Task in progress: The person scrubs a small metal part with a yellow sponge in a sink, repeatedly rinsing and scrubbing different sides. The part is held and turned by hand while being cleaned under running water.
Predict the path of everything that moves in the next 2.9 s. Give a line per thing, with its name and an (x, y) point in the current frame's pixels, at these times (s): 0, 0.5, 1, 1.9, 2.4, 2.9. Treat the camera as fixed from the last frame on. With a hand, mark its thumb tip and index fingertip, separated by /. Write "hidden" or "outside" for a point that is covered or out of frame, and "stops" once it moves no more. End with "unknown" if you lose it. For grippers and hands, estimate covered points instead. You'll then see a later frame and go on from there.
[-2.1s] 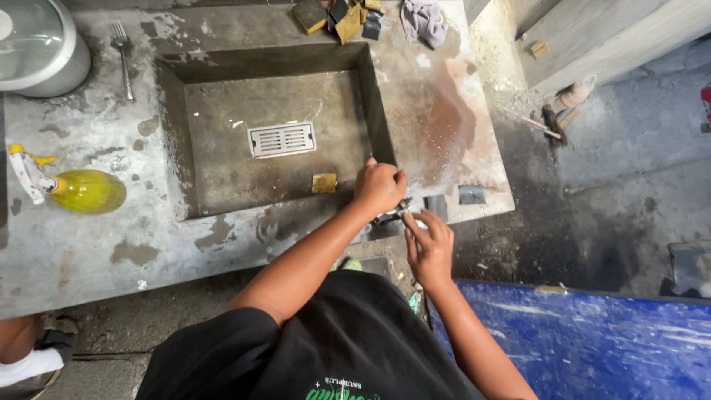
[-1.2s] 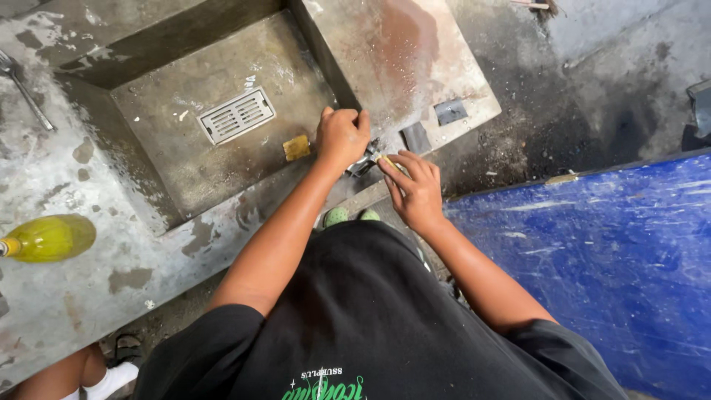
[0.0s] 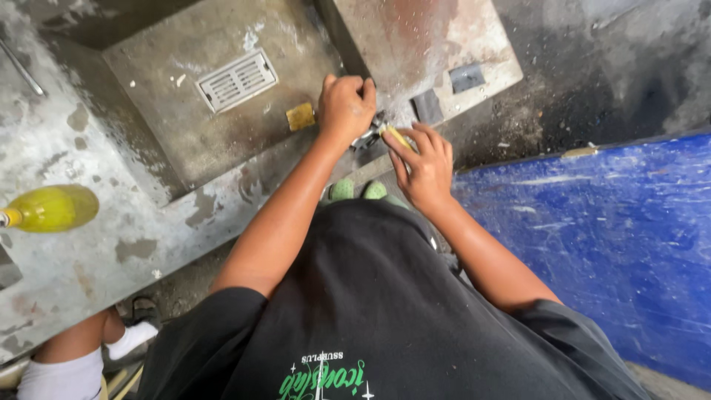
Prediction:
small dark metal part: (369, 133) (366, 135) (349, 139) (353, 140) (348, 144) (343, 144)
yellow scrubbing sponge: (397, 137) (389, 126) (360, 145) hidden hidden hidden
left hand: (371, 83)/(362, 101) (369, 83)/(360, 100) (334, 106)/(327, 121) (324, 93)/(323, 108) (311, 92)/(302, 104) (344, 147)/(340, 147)
right hand: (388, 150)/(381, 132) (384, 145)/(382, 129) (364, 161)/(358, 143) (376, 143)/(368, 128) (379, 138)/(369, 131) (371, 123)/(363, 121)

